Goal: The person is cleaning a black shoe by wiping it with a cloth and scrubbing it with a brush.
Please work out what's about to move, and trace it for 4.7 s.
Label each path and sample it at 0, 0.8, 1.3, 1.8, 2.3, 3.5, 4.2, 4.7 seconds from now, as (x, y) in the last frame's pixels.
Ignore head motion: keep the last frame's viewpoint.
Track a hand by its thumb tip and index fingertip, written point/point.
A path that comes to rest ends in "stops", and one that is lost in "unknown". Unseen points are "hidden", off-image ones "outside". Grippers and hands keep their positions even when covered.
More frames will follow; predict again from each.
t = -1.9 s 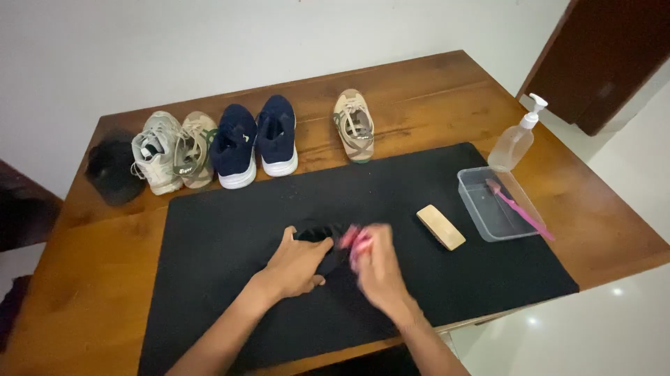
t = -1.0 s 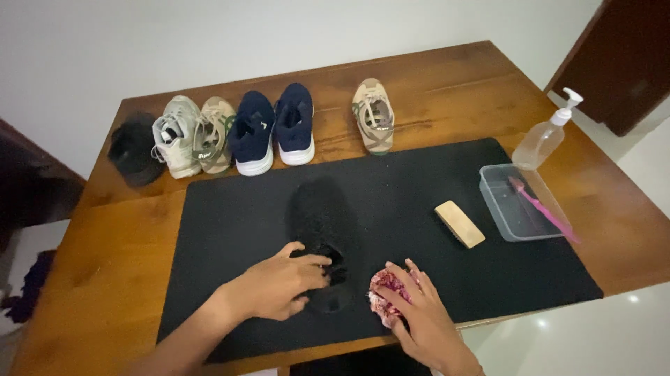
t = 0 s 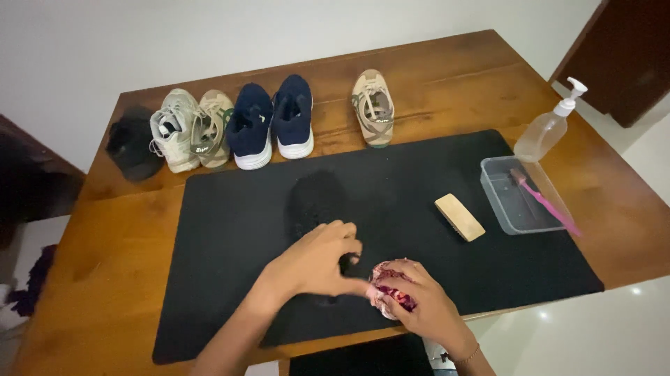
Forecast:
black shoe: (320, 226) (319, 232) (321, 233) (319, 228) (323, 233) (316, 237) (294, 256) (304, 264)
pink patterned cloth: (390, 289) (389, 289) (390, 289) (390, 289) (390, 289) (386, 292) (307, 237) (306, 226)
left hand: (375, 298)/(346, 270) (311, 287)/(333, 272) (342, 271)/(331, 277) (339, 264)/(343, 254) (340, 275)/(321, 289) (341, 280)/(335, 286) (276, 293)/(267, 311) (284, 295)/(275, 315)
right hand: (386, 299)/(375, 280) (386, 300)/(376, 280) (387, 298)/(376, 281) (386, 299)/(377, 280) (386, 300)/(377, 281) (387, 311)/(372, 295) (310, 245)/(304, 242) (310, 231)/(301, 227)

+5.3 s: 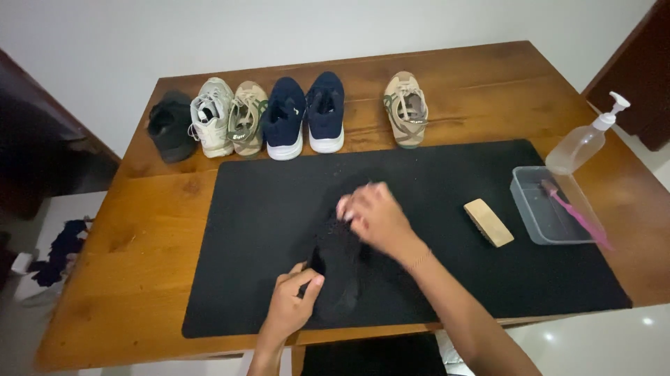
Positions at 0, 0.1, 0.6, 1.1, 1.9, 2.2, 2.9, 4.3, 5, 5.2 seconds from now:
black shoe: (343, 251) (344, 248) (351, 251) (344, 252) (343, 240) (328, 224) (331, 237) (326, 239) (334, 248) (339, 242)
pink patterned cloth: (351, 209) (351, 205) (364, 203) (360, 219) (362, 276) (425, 189) (431, 194) stops
wooden shoe brush: (488, 222) (488, 222) (488, 222) (488, 222) (488, 222) (488, 222) (531, 186) (376, 262) (361, 228) (317, 303)
left hand: (320, 276)/(311, 297) (328, 277)/(320, 295) (335, 277)/(327, 296) (327, 278)/(321, 296) (314, 277)/(314, 276) (338, 275)/(325, 275) (329, 289)/(321, 280) (344, 281)/(331, 267) (299, 272)/(289, 301) (298, 273)/(291, 297)
right hand: (358, 216)/(346, 214) (357, 212)/(349, 207) (368, 213)/(363, 208) (364, 229)/(360, 221) (378, 285)/(372, 284) (425, 197)/(426, 176) (528, 201)/(533, 171) (378, 264)/(365, 239) (353, 239)/(348, 219) (310, 322)/(320, 311)

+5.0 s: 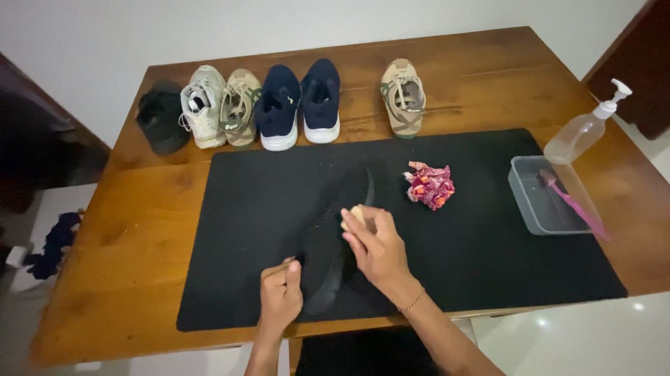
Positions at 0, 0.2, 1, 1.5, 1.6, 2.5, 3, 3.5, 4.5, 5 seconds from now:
black shoe: (330, 240) (334, 235) (350, 245) (346, 234) (343, 237) (352, 241) (342, 248) (334, 251) stops
wooden shoe brush: (357, 220) (313, 297) (371, 203) (350, 252) (323, 308) (393, 195) (408, 227) (419, 239) (331, 241) (333, 235)
left hand: (294, 265)/(284, 295) (292, 266)/(286, 290) (345, 304)/(315, 296) (311, 280)/(306, 296) (307, 278)/(301, 293) (344, 282)/(311, 300) (333, 296)/(305, 300) (290, 275)/(265, 249) (309, 290)/(317, 282) (307, 284)/(314, 286)
right hand: (349, 232)/(343, 211) (305, 316)/(315, 304) (366, 215)/(364, 203) (347, 268)/(344, 253) (319, 334)/(319, 291) (383, 207)/(383, 191) (407, 229)/(404, 213) (416, 238)/(415, 220) (328, 256)/(317, 248) (335, 255)/(324, 245)

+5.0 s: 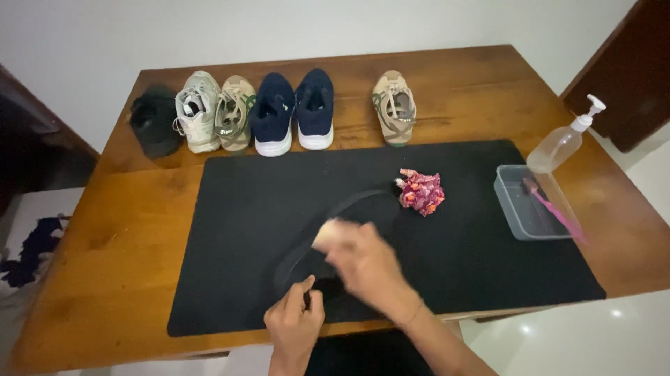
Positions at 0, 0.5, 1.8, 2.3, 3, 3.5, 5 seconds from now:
black shoe: (333, 253) (330, 250) (336, 246) (331, 235) (329, 225) (328, 227) (329, 247)
wooden shoe brush: (331, 236) (335, 227) (350, 230) (404, 215) (421, 241) (420, 243) (354, 239)
left hand: (304, 285)/(311, 286) (311, 291)/(306, 317) (301, 284)/(298, 311) (292, 263)/(286, 267) (322, 257)/(321, 240) (302, 249)/(305, 241) (307, 247)/(282, 265)
right hand: (333, 256)/(322, 246) (334, 244)/(320, 231) (348, 247)/(334, 247) (392, 230)/(388, 216) (403, 258)/(396, 243) (402, 258)/(394, 246) (347, 257)/(340, 244)

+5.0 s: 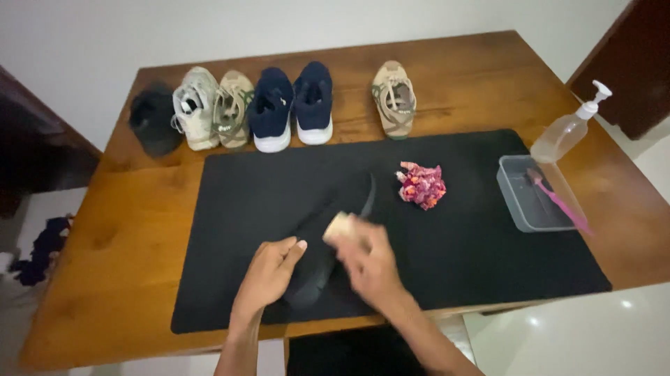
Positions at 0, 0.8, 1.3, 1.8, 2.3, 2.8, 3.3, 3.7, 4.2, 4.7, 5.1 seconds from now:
black shoe: (325, 240) (336, 241) (342, 254) (343, 254) (345, 249) (343, 244) (340, 248) (338, 253) (330, 250) (339, 241) (341, 241)
pink patterned cloth: (421, 185) (421, 185) (421, 185) (421, 185) (421, 185) (413, 180) (383, 227) (355, 228) (354, 219) (385, 211) (381, 247)
wooden shoe brush: (343, 231) (369, 233) (388, 230) (386, 224) (462, 211) (478, 225) stops
left hand: (303, 241)/(278, 259) (314, 257)/(294, 267) (324, 283)/(309, 288) (325, 281)/(310, 283) (326, 284)/(318, 276) (345, 250)/(321, 275) (337, 258)/(326, 258) (342, 278)/(338, 287) (348, 275)/(338, 282) (337, 254)/(327, 255) (335, 244)/(318, 237)
right hand: (344, 250)/(335, 237) (371, 251)/(361, 240) (389, 251)/(371, 236) (383, 245)/(368, 229) (453, 226)/(462, 207) (407, 198)/(402, 170) (383, 242)/(369, 225) (356, 245)/(346, 240) (359, 233)/(346, 198) (386, 229)/(377, 220) (375, 253)/(374, 259)

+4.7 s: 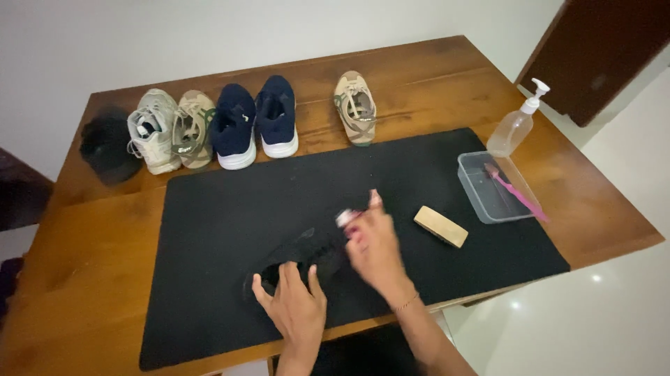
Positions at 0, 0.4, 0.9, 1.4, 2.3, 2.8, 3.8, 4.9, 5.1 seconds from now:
black shoe: (312, 256) (314, 256) (310, 249) (302, 249) (313, 244) (321, 239) stops
pink patterned cloth: (355, 221) (354, 258) (373, 259) (370, 261) (343, 243) (332, 263) (332, 243) (349, 214) (332, 245)
left hand: (311, 269)/(301, 272) (307, 260)/(290, 254) (278, 259)/(277, 262) (285, 281)/(283, 277) (296, 261)/(299, 268) (299, 261)/(296, 277) (296, 259)/(296, 277) (303, 262)/(298, 279) (303, 263)/(296, 281)
right hand: (357, 239)/(348, 232) (347, 265)/(347, 271) (386, 263)/(370, 240) (373, 269)/(364, 251) (372, 225)/(370, 213) (320, 283)/(319, 249) (347, 246)/(316, 243) (351, 221)/(338, 216) (333, 261)/(319, 263)

